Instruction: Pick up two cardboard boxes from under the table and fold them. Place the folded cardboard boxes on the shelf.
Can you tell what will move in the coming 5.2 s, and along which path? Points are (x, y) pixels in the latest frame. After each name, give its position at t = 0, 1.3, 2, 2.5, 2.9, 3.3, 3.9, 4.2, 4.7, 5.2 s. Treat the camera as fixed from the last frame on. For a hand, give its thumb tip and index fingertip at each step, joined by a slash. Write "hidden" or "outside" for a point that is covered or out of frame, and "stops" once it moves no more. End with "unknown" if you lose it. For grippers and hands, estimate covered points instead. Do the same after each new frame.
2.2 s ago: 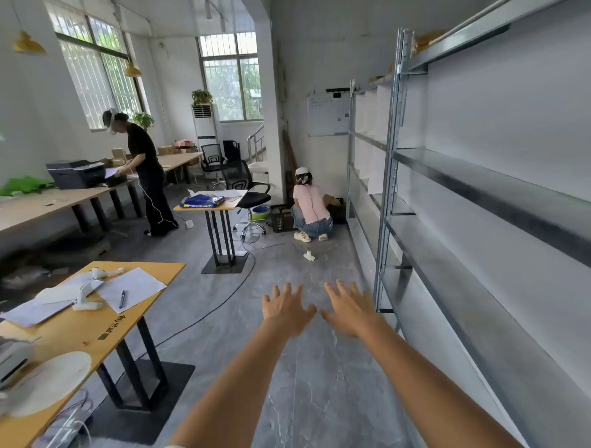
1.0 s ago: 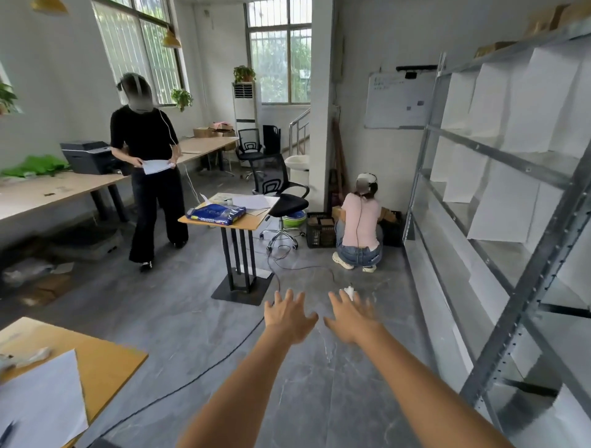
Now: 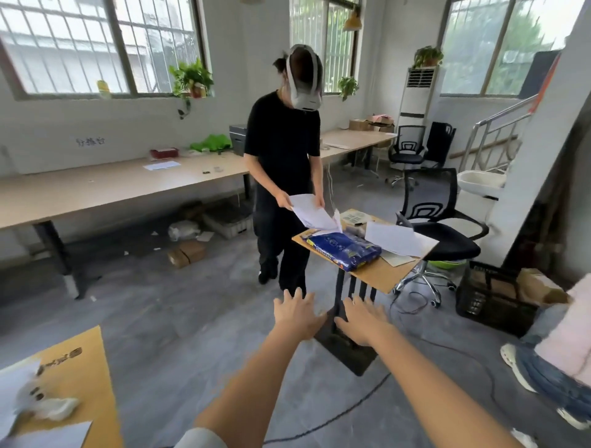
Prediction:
narrow cardboard box with pink note: (178, 257) (178, 257) (178, 257) (178, 257) (178, 257) (177, 257) (175, 255) (172, 240) (173, 221) (183, 204)
left hand: (324, 310)/(311, 291) (196, 201)/(186, 201) (169, 183)/(162, 184) (164, 190)/(159, 191) (168, 224)/(163, 224) (174, 250)/(168, 251) (170, 248)/(169, 250) (168, 230)/(165, 234) (166, 209)/(162, 214) (178, 188)/(173, 194)
right hand: (335, 317)/(344, 297) (203, 202)/(204, 197) (177, 184)/(179, 181) (171, 191)/(170, 188) (173, 221)/(174, 219) (175, 250)/(177, 249) (175, 247)/(177, 244) (173, 230)/(176, 229) (178, 207)/(175, 206) (184, 189)/(191, 193)

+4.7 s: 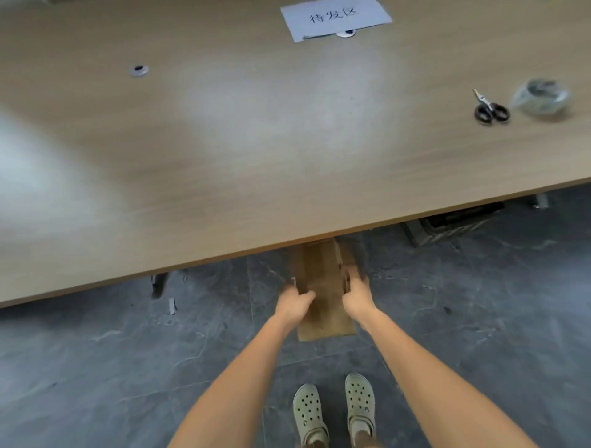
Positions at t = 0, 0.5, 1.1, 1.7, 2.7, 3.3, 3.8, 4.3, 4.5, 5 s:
narrow cardboard box with pink note: (322, 290) (383, 324) outside outside hidden hidden hidden hidden hidden hidden
left hand: (311, 291)/(298, 286) (400, 327)/(358, 311) outside unknown
right hand: (353, 293)/(343, 265) (424, 352)/(438, 326) outside unknown

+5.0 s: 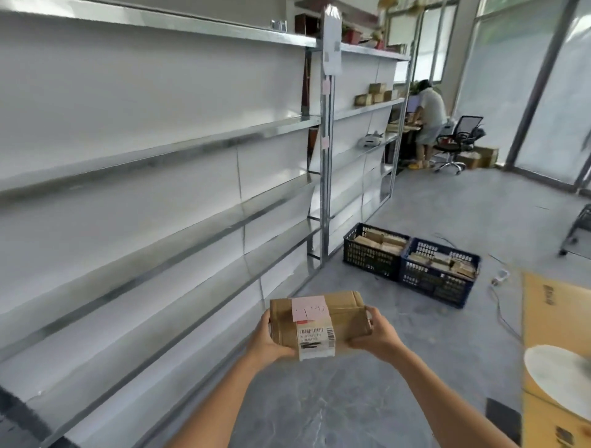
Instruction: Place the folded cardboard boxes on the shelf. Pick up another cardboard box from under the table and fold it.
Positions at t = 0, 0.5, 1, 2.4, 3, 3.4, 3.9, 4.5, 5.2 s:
narrow cardboard box with pink note: (319, 324) (375, 258) (404, 211) (319, 116) (296, 116) (297, 116) (296, 115) (296, 115) hidden
left hand: (300, 353)/(277, 308) (359, 263)/(344, 237) (391, 213)/(382, 199) (323, 117)/(316, 114) (300, 115)/(291, 110) (303, 115)/(292, 109) (322, 124)/(311, 119) (326, 154)/(311, 153) (308, 245)/(294, 258)
right hand: (347, 345)/(361, 307) (393, 267)/(408, 250) (420, 213)/(430, 205) (338, 114)/(338, 108) (314, 113)/(313, 110) (315, 114)/(314, 109) (330, 126)/(325, 121) (325, 152)/(312, 147) (296, 238)/(264, 241)

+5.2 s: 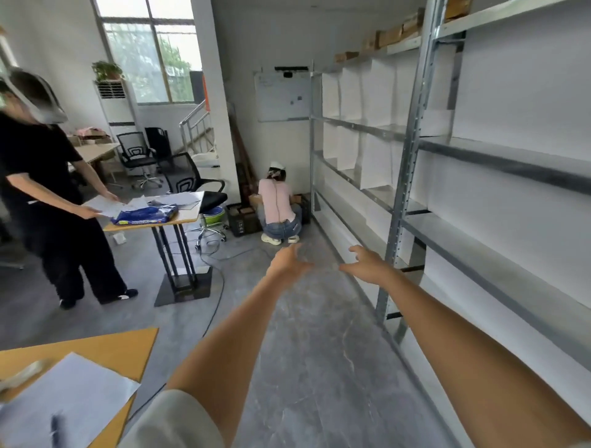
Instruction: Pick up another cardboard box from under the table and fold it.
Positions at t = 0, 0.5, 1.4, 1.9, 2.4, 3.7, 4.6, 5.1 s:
left hand: (313, 264)/(304, 249) (235, 225)/(228, 216) (170, 191)/(158, 188) (122, 198)/(111, 195) (59, 204)/(40, 203) outside outside outside
right hand: (336, 266)/(349, 249) (246, 224)/(252, 213) (178, 185)/(177, 181) (132, 187)/(134, 185) (68, 198)/(62, 195) outside outside outside

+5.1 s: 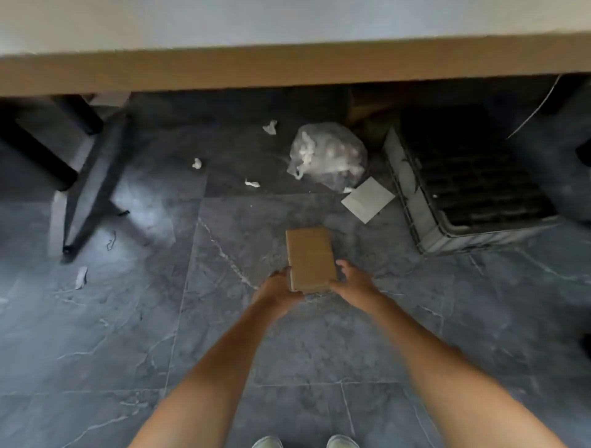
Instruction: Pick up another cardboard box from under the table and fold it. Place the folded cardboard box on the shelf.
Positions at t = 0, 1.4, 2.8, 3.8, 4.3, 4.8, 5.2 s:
wide cardboard box with pink note: (310, 260) (361, 279) hidden hidden hidden hidden hidden
left hand: (305, 295)/(292, 267) (340, 294)/(292, 228) unknown
right hand: (325, 281)/(336, 260) (467, 294)/(434, 258) unknown

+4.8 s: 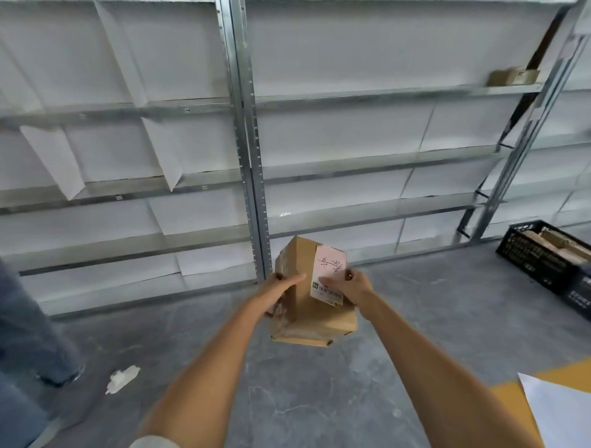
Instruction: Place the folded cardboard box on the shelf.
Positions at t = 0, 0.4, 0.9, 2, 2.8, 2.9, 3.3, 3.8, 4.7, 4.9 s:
wide cardboard box with pink note: (314, 292) (349, 251) (381, 224) (473, 170) (526, 157) (530, 156) (549, 149) (556, 142) (519, 132) (512, 133)
left hand: (308, 272)/(294, 279) (338, 232)/(331, 243) (377, 199)/(372, 216) (460, 154)/(457, 159) (522, 148)/(516, 150) (526, 146)/(516, 147) (544, 143)/(537, 143) (553, 135)/(543, 135) (512, 123)/(501, 127) (504, 127)/(496, 131)
right hand: (318, 280)/(329, 277) (358, 234)/(365, 234) (406, 203)/(404, 218) (498, 162)/(499, 182) (541, 152)/(545, 162) (544, 149)/(549, 160) (556, 145)/(571, 148) (564, 138)/(573, 138) (534, 138)/(525, 129) (528, 135)/(523, 132)

